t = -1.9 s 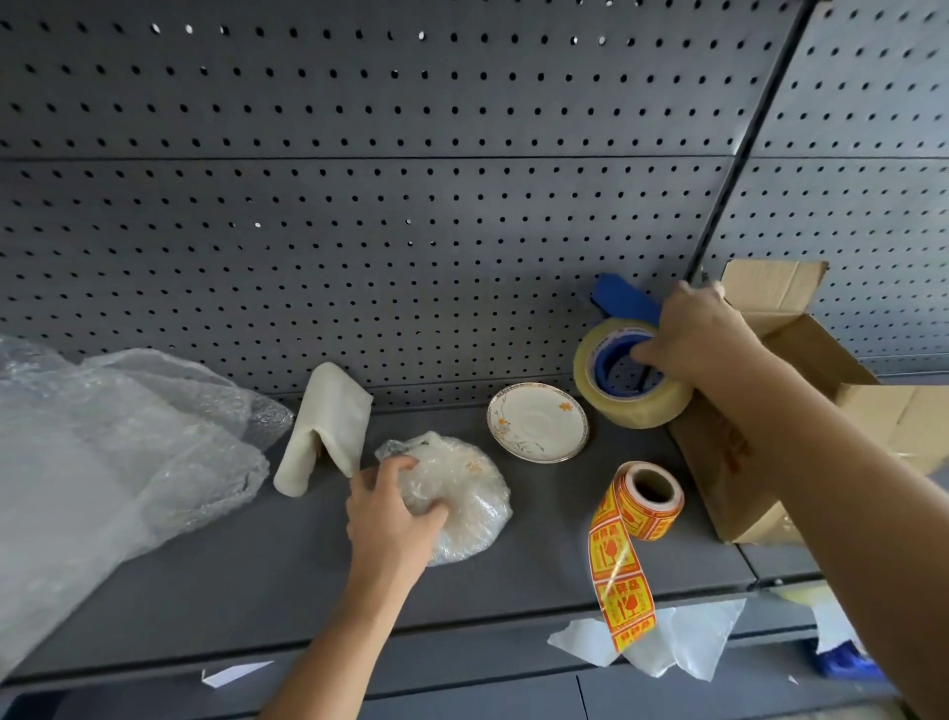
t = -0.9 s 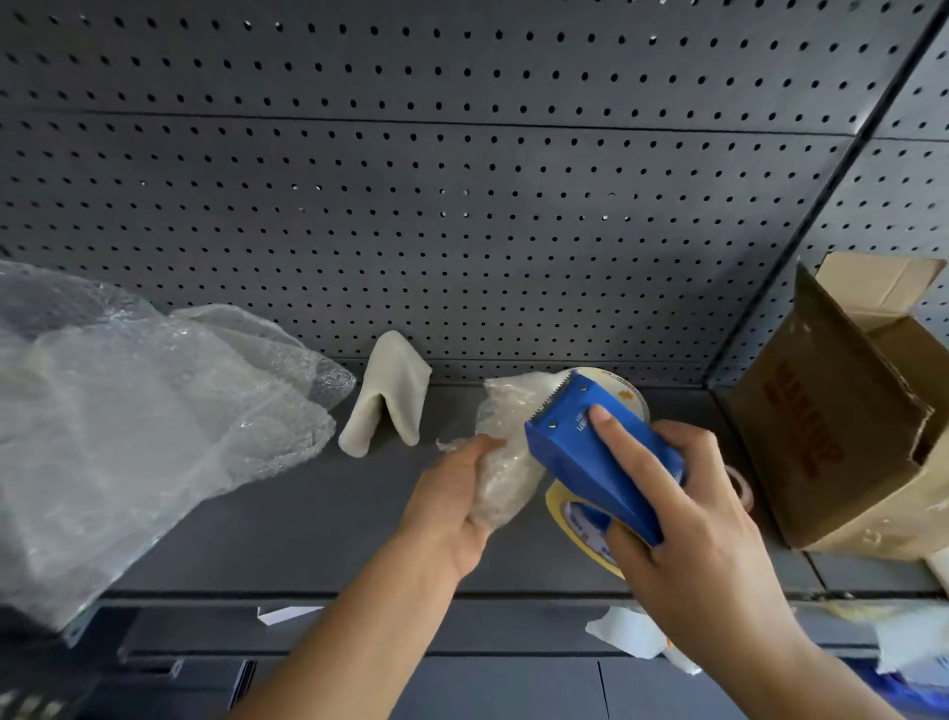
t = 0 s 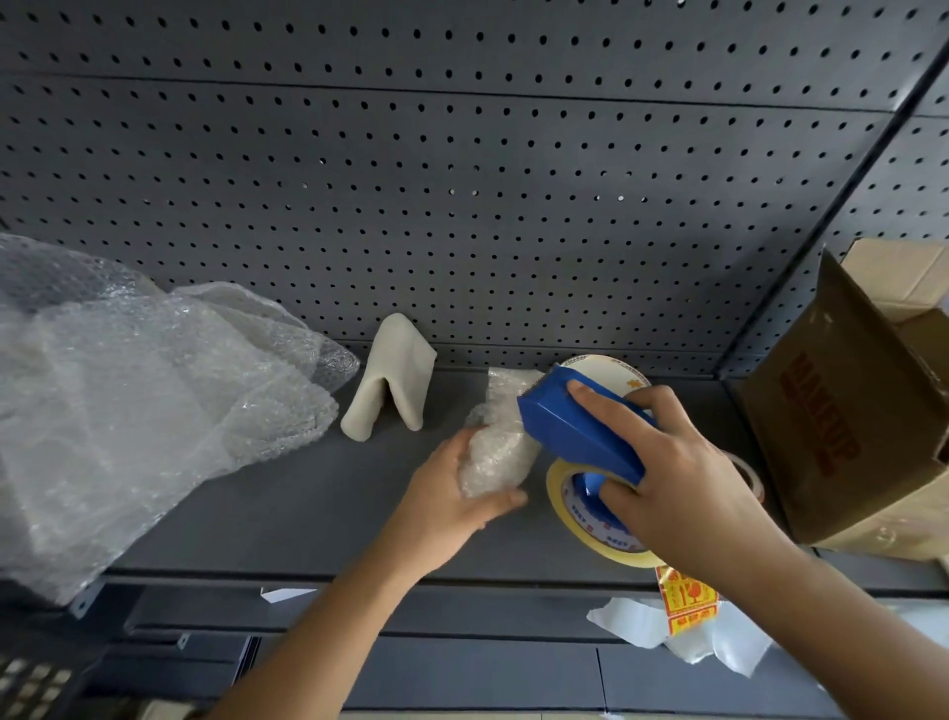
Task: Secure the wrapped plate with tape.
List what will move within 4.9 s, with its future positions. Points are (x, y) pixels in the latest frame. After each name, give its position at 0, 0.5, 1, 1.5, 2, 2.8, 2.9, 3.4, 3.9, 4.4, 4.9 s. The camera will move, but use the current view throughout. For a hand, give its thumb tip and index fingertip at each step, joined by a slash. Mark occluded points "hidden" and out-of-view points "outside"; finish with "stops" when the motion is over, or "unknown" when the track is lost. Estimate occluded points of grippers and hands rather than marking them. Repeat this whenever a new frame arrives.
bubble-wrapped plate: (501, 438) (485, 431) (485, 429) (487, 432) (494, 424) (491, 425) (489, 421) (488, 412) (494, 425) (490, 440) (470, 439)
blue tape dispenser with clear tape: (596, 463) (580, 425) (585, 412) (580, 394) (617, 390) (617, 392) (610, 392) (577, 406) (595, 432) (592, 436) (556, 435)
left hand: (532, 492)/(506, 434) (503, 439)/(493, 413) (500, 440)/(486, 377) (497, 417)/(487, 385) (506, 422)/(485, 392) (505, 418)/(478, 388) (503, 409)/(477, 387) (504, 393)/(485, 372) (518, 426)/(491, 376) (510, 429)/(496, 380) (483, 409)/(469, 377)
right hand: (600, 483)/(580, 383) (552, 413)/(541, 325) (539, 387)/(522, 321) (536, 360)/(512, 307) (555, 360)/(521, 316) (560, 365)/(517, 322) (560, 360)/(515, 302) (582, 383)/(572, 300) (586, 400)/(570, 339) (573, 400)/(567, 346) (538, 398)/(534, 340)

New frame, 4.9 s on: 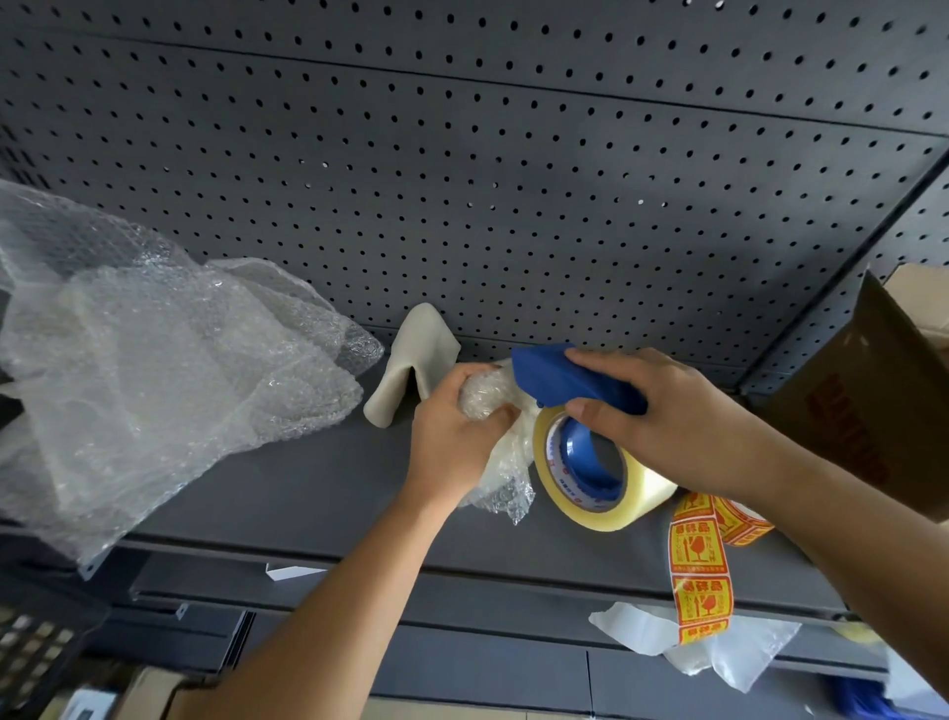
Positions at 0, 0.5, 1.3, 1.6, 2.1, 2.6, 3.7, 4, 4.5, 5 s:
bubble-wrapped plate: (497, 434) (488, 426) (497, 407) (487, 407) (479, 386) (513, 376) (468, 425) (468, 424) (484, 423) (495, 424)
blue tape dispenser with clear tape: (590, 436) (587, 465) (602, 469) (596, 467) (595, 475) (608, 457) (553, 439) (545, 433) (554, 460) (585, 516)
left hand: (512, 405)/(500, 372) (488, 398)/(476, 368) (488, 381)/(501, 378) (482, 388)/(481, 383) (460, 350)/(456, 356) (484, 362)/(493, 361) (483, 413)/(494, 402) (480, 406)/(485, 384) (452, 394)/(459, 376) (457, 402)/(453, 386)
right hand: (576, 397)/(573, 340) (565, 441)/(563, 373) (586, 459)/(569, 388) (575, 453)/(558, 382) (586, 480)/(570, 381) (598, 518)/(602, 419) (541, 404)/(532, 352) (525, 396)/(516, 348) (527, 440)/(522, 373) (561, 518)/(563, 427)

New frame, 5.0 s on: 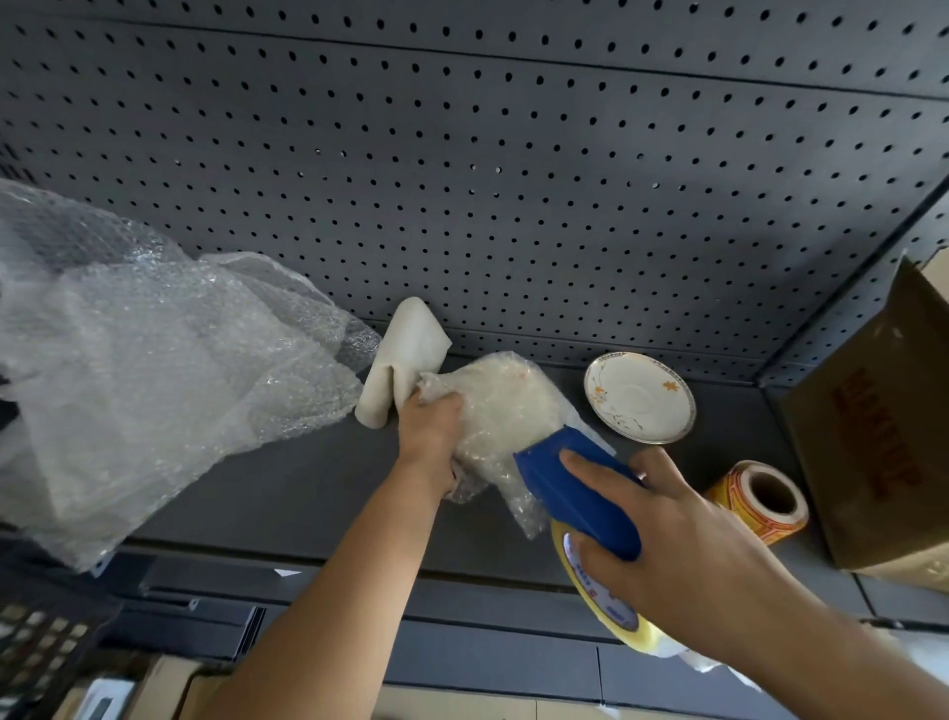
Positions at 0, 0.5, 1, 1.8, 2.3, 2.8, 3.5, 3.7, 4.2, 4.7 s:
bubble-wrapped plate: (501, 423) (495, 435) (480, 426) (485, 419) (482, 417) (485, 420) (492, 427) (495, 426) (490, 398) (477, 404)
blue tape dispenser with clear tape: (596, 527) (620, 521) (604, 495) (586, 487) (583, 486) (571, 501) (592, 518) (596, 515) (576, 432) (544, 396)
left hand: (461, 401)/(458, 383) (460, 412)/(421, 378) (533, 458)/(497, 424) (507, 468)/(498, 419) (494, 438)/(492, 429) (504, 464)/(495, 424) (426, 436)/(506, 414) (455, 467)/(496, 417) (483, 395)/(458, 399) (485, 390)/(492, 346)
right hand: (570, 529)/(572, 431) (600, 489)/(592, 416) (565, 435)/(551, 397) (558, 458)/(553, 394) (554, 443)/(544, 393) (554, 489)/(553, 415) (562, 485)/(555, 430) (566, 471)/(554, 426) (564, 398)/(564, 337) (533, 366)/(544, 303)

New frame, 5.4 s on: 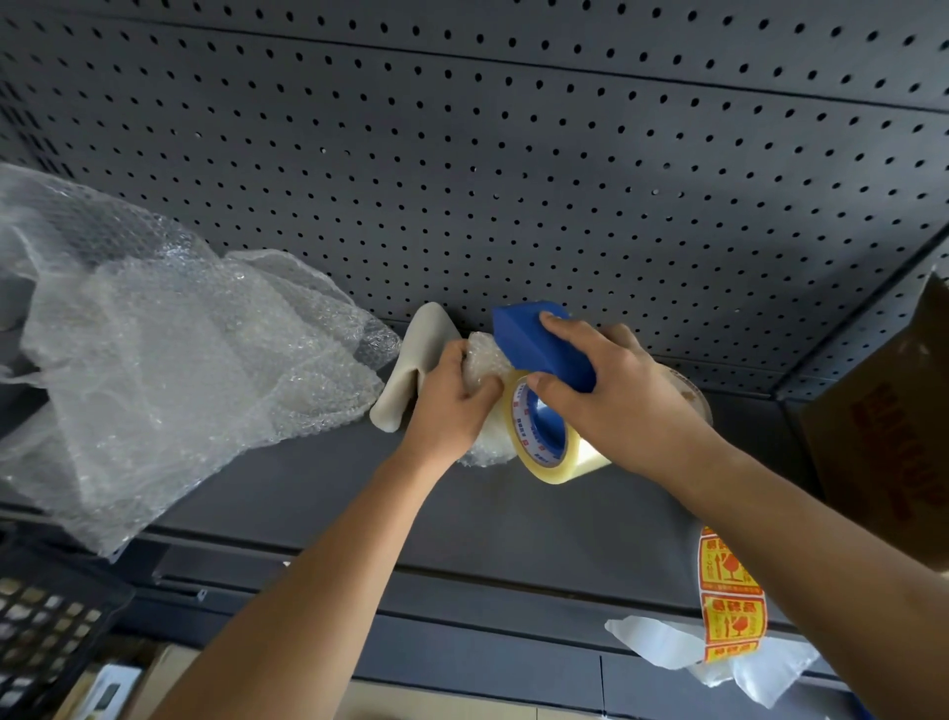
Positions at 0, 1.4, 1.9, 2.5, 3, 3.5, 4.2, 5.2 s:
bubble-wrapped plate: (489, 398) (504, 388) (518, 383) (515, 398) (521, 408) (493, 394) (517, 437) (542, 394)
blue tape dispenser with clear tape: (552, 390) (565, 405) (573, 474) (595, 480) (648, 440) (763, 430) (788, 380) (756, 383)
left hand: (491, 375)/(489, 358) (507, 372)/(497, 355) (502, 377)/(498, 360) (539, 375)/(511, 370) (540, 384)/(522, 363) (488, 347)/(455, 352) (516, 492)/(539, 462) (539, 440)/(546, 398)
right hand: (536, 368)/(552, 301) (552, 376)/(571, 313) (554, 448)/(570, 379) (554, 444)/(539, 412) (567, 419)/(588, 427) (697, 373)/(682, 355) (762, 420)/(801, 338) (731, 422)/(782, 345)

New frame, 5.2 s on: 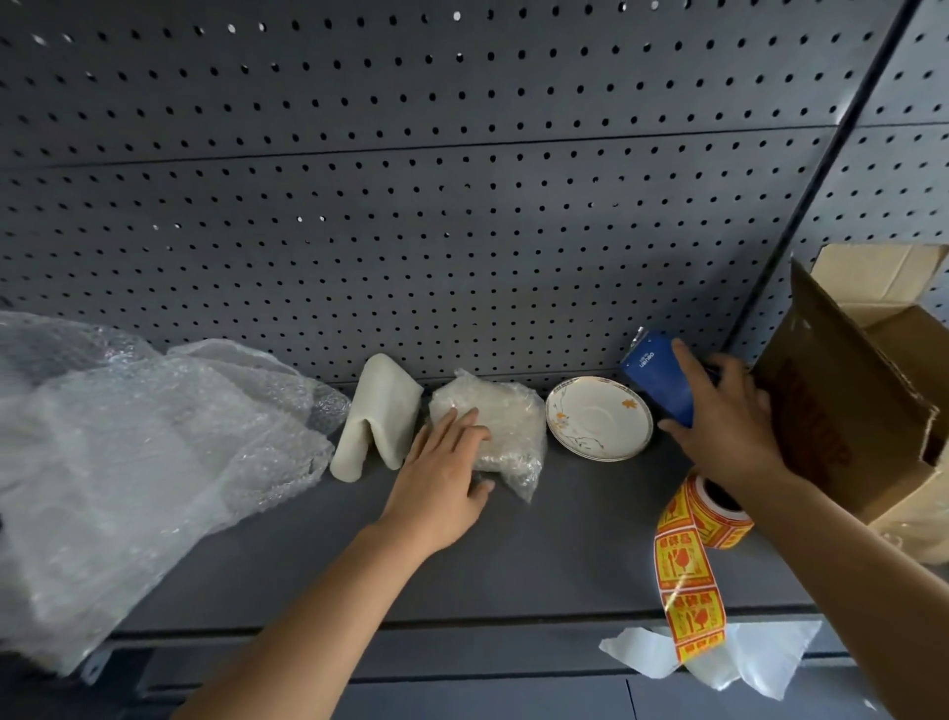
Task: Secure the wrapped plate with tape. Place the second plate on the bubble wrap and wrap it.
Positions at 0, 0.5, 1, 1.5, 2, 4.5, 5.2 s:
blue tape dispenser with clear tape: (670, 380) (667, 387) (662, 403) stops
bubble wrap sheet: (175, 448) (175, 448) (175, 448) hidden hidden (409, 498) (414, 532)

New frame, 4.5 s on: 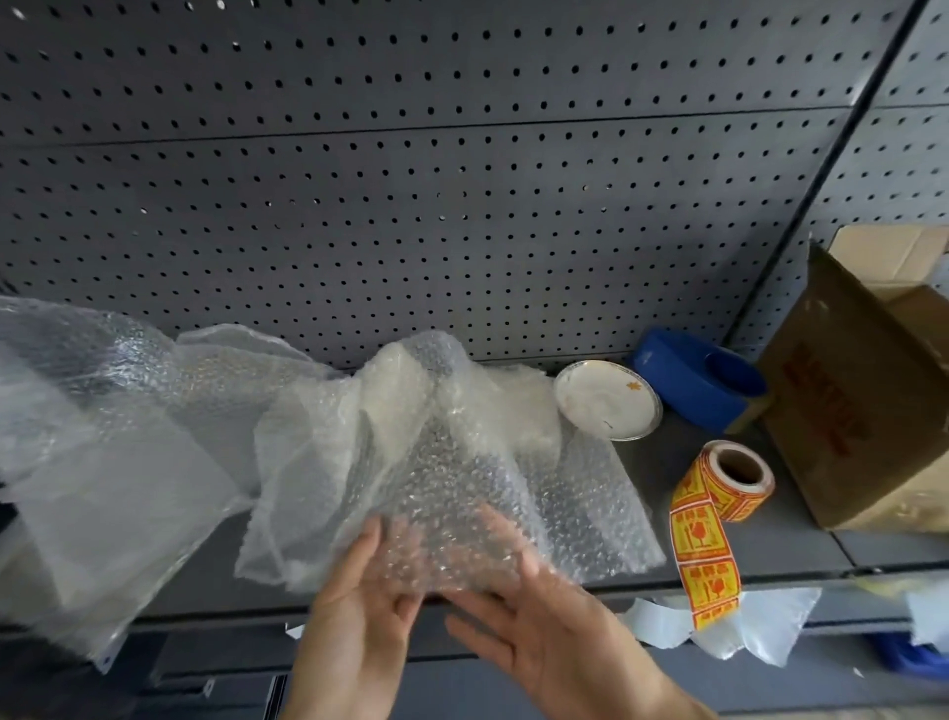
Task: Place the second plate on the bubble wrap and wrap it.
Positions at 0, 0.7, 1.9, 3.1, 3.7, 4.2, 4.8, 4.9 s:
bubble wrap sheet: (445, 475) (443, 511) (421, 517) (425, 546) (385, 571) stops
small white floral plate: (608, 399) (608, 399) (608, 399) (608, 399) (608, 399) (605, 394) (619, 352) (639, 322)
left hand: (383, 518)/(405, 538) (301, 559)/(306, 609) (525, 623)/(496, 499) (362, 412)/(356, 402) (530, 559)/(528, 490) (528, 554)/(530, 502) (530, 555)/(527, 490) (528, 557)/(526, 489)
right hand: (511, 543)/(479, 510) (624, 548)/(615, 524) (570, 595)/(547, 481) (567, 423)/(554, 422) (546, 405)/(546, 381) (644, 430)/(627, 424) (670, 358)/(656, 358) (698, 331)/(686, 333)

